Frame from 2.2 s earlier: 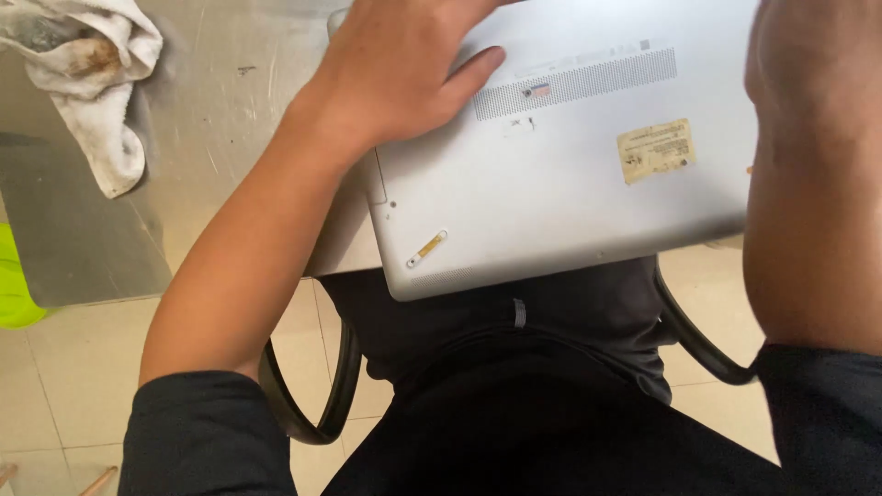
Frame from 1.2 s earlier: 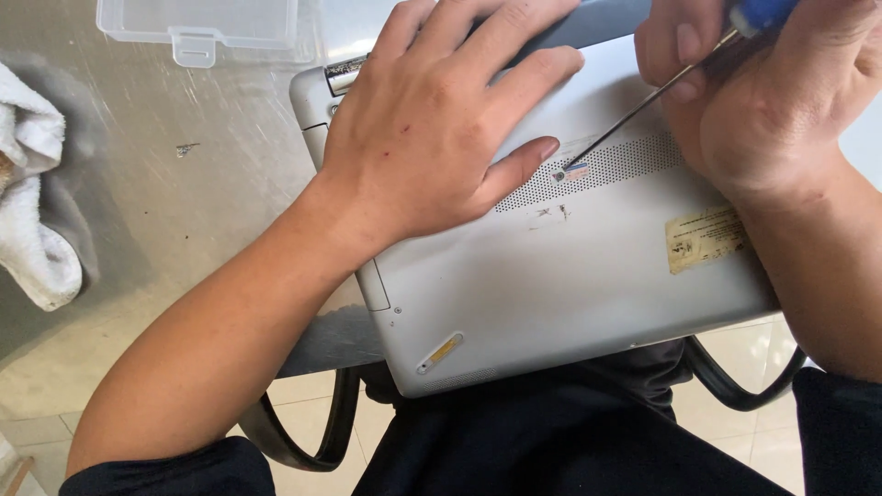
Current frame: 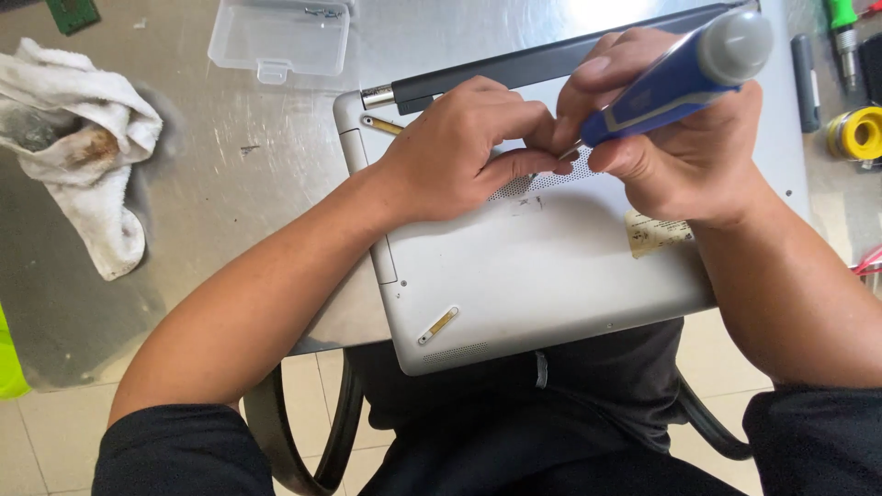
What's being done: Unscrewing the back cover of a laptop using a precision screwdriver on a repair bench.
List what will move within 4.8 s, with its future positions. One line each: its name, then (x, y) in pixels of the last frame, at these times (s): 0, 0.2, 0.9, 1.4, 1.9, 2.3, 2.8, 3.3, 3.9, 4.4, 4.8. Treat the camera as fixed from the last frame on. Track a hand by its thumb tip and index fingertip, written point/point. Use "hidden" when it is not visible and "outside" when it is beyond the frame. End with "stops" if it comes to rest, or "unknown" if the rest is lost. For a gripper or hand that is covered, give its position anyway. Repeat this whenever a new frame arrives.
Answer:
blue and grey screwdriver: (623, 116) (625, 107) (612, 84) (629, 116) (634, 101) (626, 94) (632, 101) (630, 102) (614, 103) (631, 102) (628, 103)
left hand: (563, 167)/(553, 165) (563, 161)/(555, 160) (556, 151)/(546, 150) (555, 157)/(542, 157) (558, 161)/(561, 163) (559, 164)/(550, 158) (557, 159)/(563, 162) (565, 165)/(551, 155) (565, 164)/(555, 146) (563, 164)/(566, 154) (560, 164)/(574, 157)
right hand: (597, 161)/(588, 74) (649, 169)/(659, 7) (695, 55)/outside (778, 84)/(721, 26) (711, 80)/outside (673, 162)/outside (684, 130)/outside (636, 138)/outside (642, 165)/outside (635, 137)/outside (628, 133)/outside

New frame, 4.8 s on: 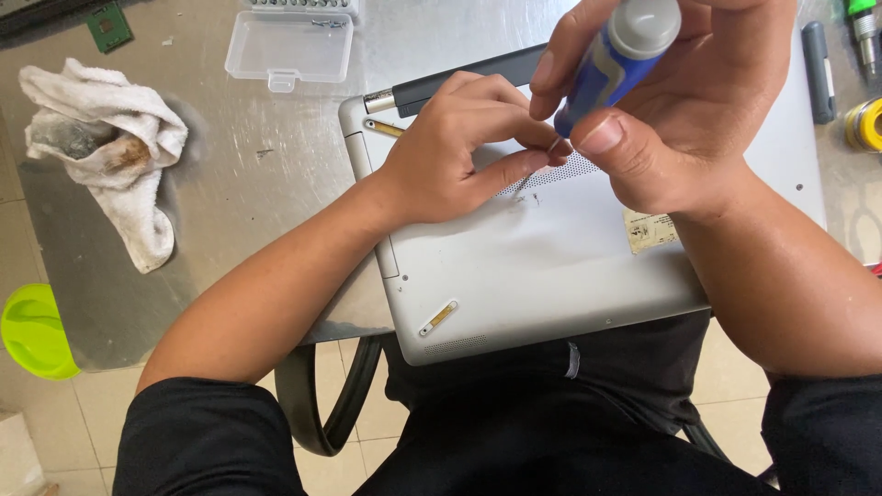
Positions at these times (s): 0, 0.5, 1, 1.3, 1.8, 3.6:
blue and grey screwdriver: (582, 105) (579, 106) (577, 108) (575, 110) (567, 92) outside
left hand: (547, 162)/(560, 155) (543, 162)/(560, 154) (541, 161)/(563, 154) (553, 168)/(547, 153) (548, 159)/(559, 154) (515, 118)/(531, 87)
right hand: (587, 132)/outside (591, 134)/outside (597, 131)/outside (595, 137)/(638, 1) (636, 49)/(611, 5) outside

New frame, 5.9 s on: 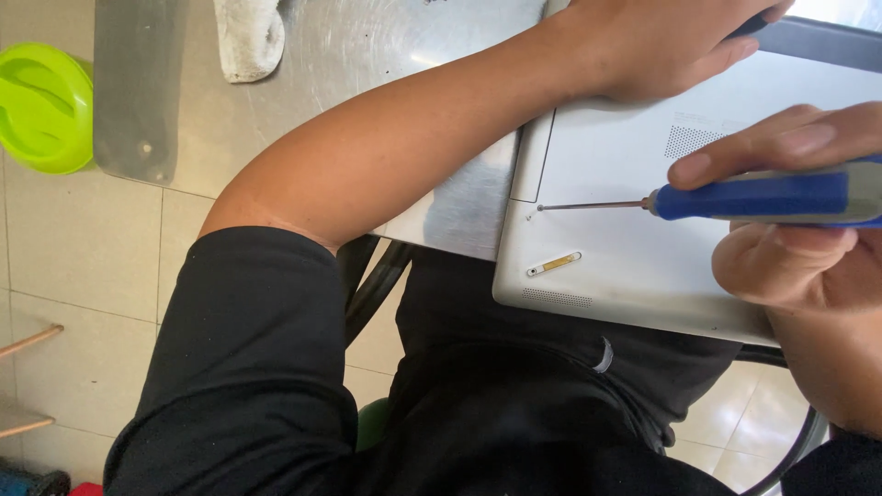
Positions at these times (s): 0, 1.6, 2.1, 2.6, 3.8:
blue and grey screwdriver: (682, 201) (657, 215) (649, 291) (687, 232) (667, 197)
right hand: (794, 183)/(711, 190) (733, 209)/(814, 108) (722, 289)/(809, 214) (797, 189)/outside (771, 155)/outside

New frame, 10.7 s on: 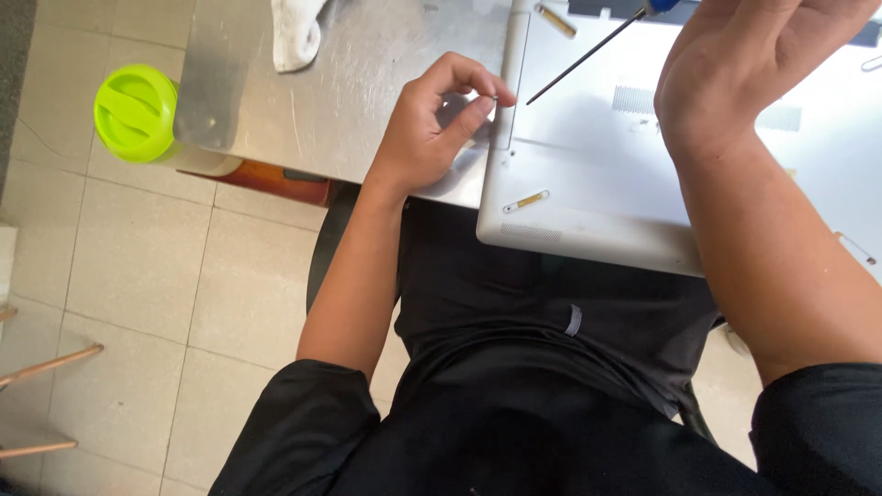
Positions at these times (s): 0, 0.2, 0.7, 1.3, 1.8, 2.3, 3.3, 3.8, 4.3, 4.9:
blue and grey screwdriver: hidden hidden outside outside (860, 386) (808, 404) (772, 405) (776, 399) (797, 405) (797, 403)
left hand: (494, 99)/(494, 99) (506, 43)/(505, 41) unknown

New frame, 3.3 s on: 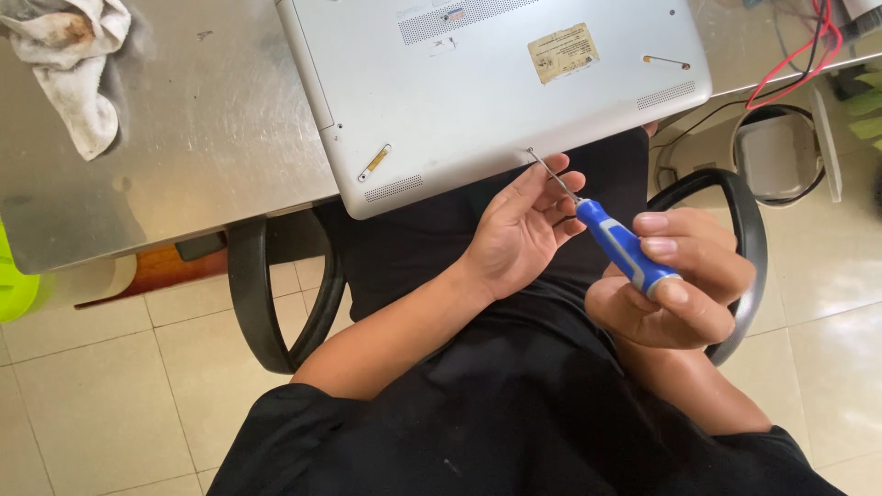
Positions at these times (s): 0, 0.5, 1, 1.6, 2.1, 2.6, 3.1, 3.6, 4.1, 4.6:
blue and grey screwdriver: (597, 220) (600, 213) (609, 207) (613, 207) (618, 200) (616, 210) (613, 212) (609, 200) (604, 182) (616, 190)
left hand: (540, 171)/(564, 163) (549, 171)/(565, 163) (548, 170)/(560, 162) (549, 169)/(561, 159) (524, 157)/(553, 164) (527, 160)/(536, 160) (532, 162)/(538, 161) (531, 159)/(545, 199) (533, 157)/(551, 158) (533, 156)/(551, 175)
right hand: (647, 293)/(674, 284) (665, 294)/(720, 280) (677, 288)/(710, 272) (688, 279)/(708, 269) (697, 289)/(715, 257) (669, 287)/(703, 264) (646, 288)/(692, 273) (649, 273)/(690, 266) (686, 224)/(692, 239) (682, 267)/(714, 243)

